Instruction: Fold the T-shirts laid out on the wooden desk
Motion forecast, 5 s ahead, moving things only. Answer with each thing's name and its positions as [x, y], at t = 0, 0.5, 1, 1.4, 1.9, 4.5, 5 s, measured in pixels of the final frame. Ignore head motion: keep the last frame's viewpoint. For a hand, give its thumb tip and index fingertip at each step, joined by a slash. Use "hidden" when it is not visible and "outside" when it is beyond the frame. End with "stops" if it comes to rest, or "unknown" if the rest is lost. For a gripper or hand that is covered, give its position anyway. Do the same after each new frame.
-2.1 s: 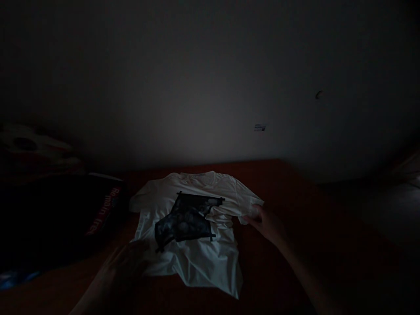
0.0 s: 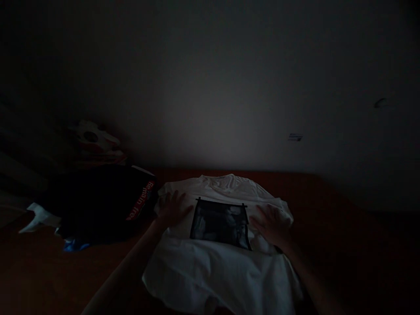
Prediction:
white T-shirt with dark print: [221, 234] [221, 226] [224, 225] [223, 221] [224, 225] [227, 243] [230, 243]
left hand: [191, 207]/[186, 196] [170, 243]/[170, 228] [156, 218]/[158, 213] [192, 263]/[193, 251] [204, 260]/[200, 238] [180, 240]/[178, 223] [189, 209]/[187, 199]
right hand: [251, 222]/[252, 215] [275, 263]/[270, 242] [301, 241]/[298, 257] [263, 257]/[259, 263] [277, 219]/[264, 220] [277, 238]/[276, 229] [261, 220]/[260, 211]

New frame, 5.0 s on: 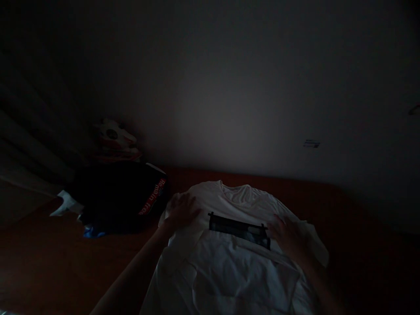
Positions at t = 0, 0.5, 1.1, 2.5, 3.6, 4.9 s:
white T-shirt with dark print: [236, 249] [240, 247] [238, 245] [239, 250] [227, 246] [222, 248]
left hand: [197, 210]/[195, 199] [174, 207]/[171, 205] [197, 236]/[207, 221] [204, 237]/[207, 224] [200, 204]/[203, 200] [189, 221]/[192, 211]
right hand: [271, 229]/[270, 220] [274, 227]/[273, 219] [213, 215]/[214, 209] [226, 215]/[226, 208] [238, 239]/[241, 234] [231, 253]/[231, 238]

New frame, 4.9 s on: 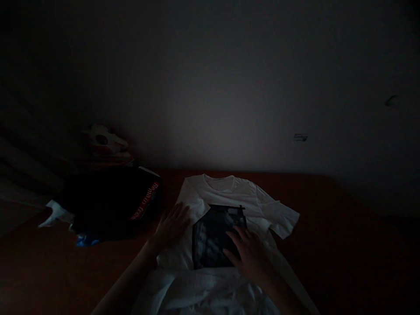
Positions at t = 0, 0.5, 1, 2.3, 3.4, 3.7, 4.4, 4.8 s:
white T-shirt with dark print: [220, 245] [221, 243] [220, 241] [219, 244] [216, 239] [216, 236] [219, 238] [220, 238]
left hand: [185, 221]/[188, 211] [203, 207]/[202, 196] [249, 242]/[252, 227] [233, 215]/[233, 206] [260, 206]/[264, 201] [258, 198]/[255, 189] [189, 203]/[194, 195] [183, 213]/[187, 208]
right hand: [228, 249]/[228, 234] [258, 251]/[260, 254] unknown

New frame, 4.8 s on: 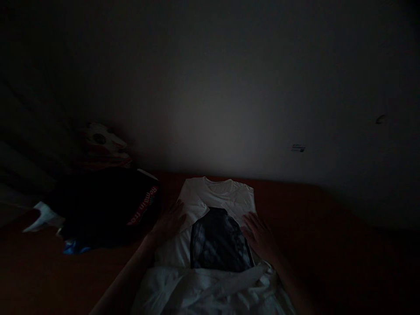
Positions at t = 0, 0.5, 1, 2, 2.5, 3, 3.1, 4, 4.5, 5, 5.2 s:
white T-shirt with dark print: [219, 247] [217, 244] [219, 254] [221, 231] [221, 230] [222, 246] [217, 227] [219, 256] [215, 256] stops
left hand: [181, 219]/[185, 214] [138, 303]/[152, 268] [136, 305]/[151, 276] [163, 191]/[166, 198] unknown
right hand: [243, 229]/[241, 218] [274, 282]/[271, 266] [291, 284]/[281, 265] [283, 224]/[281, 216] [270, 246]/[264, 238] [281, 235]/[276, 239] [270, 216]/[269, 215] unknown

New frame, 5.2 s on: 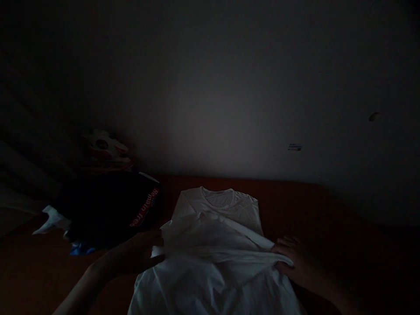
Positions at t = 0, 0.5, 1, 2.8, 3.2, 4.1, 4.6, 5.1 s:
white T-shirt with dark print: [215, 255] [220, 249] [220, 253] [220, 262] [217, 265] [216, 268] [215, 267] [221, 269]
left hand: [160, 260]/[163, 248] [168, 205]/[171, 201] unknown
right hand: [280, 264]/[269, 258] [273, 225]/[273, 221] [291, 270]/[279, 248] unknown

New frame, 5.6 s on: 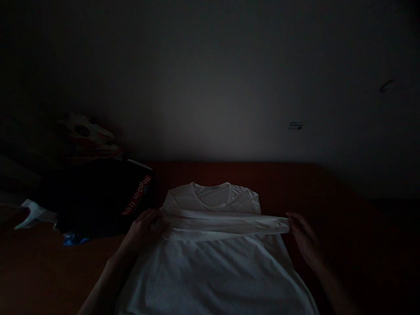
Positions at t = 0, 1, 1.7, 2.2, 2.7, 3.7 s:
white T-shirt with dark print: [215, 250] [216, 251] [212, 248] [213, 244] [211, 239] [211, 244]
right hand: [290, 216]/[285, 215] [291, 217]/[291, 217] [292, 219]/[288, 218] [284, 208]/[282, 212] [260, 188]/[262, 190] [292, 256]/[292, 262]

